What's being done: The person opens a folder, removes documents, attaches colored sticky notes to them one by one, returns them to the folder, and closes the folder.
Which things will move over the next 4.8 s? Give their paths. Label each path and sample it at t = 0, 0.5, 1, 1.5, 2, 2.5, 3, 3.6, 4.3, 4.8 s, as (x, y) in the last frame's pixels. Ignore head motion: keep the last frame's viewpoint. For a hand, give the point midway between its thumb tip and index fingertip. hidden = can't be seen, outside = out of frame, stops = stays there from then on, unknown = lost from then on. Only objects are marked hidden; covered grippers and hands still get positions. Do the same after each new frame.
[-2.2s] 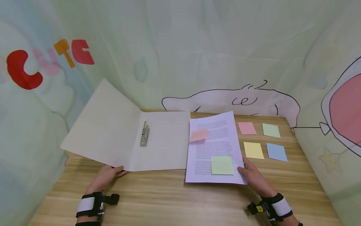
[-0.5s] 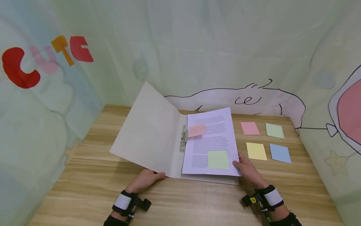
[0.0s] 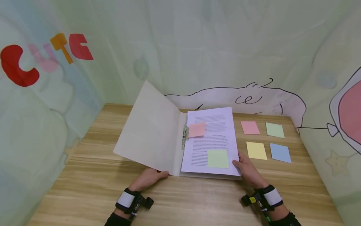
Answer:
left hand: (160, 174) (160, 174) (160, 173) (162, 177) (183, 165) (181, 125) (178, 121) (179, 127) (176, 137) (175, 141)
right hand: (226, 153) (224, 153) (223, 151) (224, 152) (221, 156) (218, 157) (215, 160) stops

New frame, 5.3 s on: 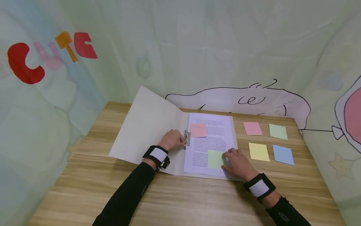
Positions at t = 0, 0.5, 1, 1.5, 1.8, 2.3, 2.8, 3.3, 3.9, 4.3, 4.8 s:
white clip folder: (178, 141) (177, 141) (177, 141) (177, 141) (178, 141) (178, 141) (178, 141) (188, 141) (202, 138) (207, 138) (210, 141)
left hand: (176, 146) (177, 147) (178, 147) (178, 148) (180, 153) (174, 179) (154, 170) (165, 151) (181, 152) (185, 141) (188, 142)
right hand: (215, 161) (215, 161) (215, 161) (215, 161) (215, 161) (215, 161) (215, 161) (214, 162) (214, 163) (214, 159) (227, 153)

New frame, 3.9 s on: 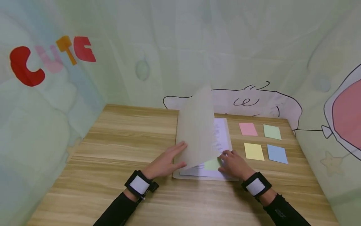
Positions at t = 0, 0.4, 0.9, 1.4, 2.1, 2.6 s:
white clip folder: (200, 138) (205, 138) (207, 141) (206, 143) stops
left hand: (179, 151) (183, 141) (186, 142) (189, 145) (190, 147) unknown
right hand: (212, 163) (211, 158) (224, 152) (219, 148) (206, 155) unknown

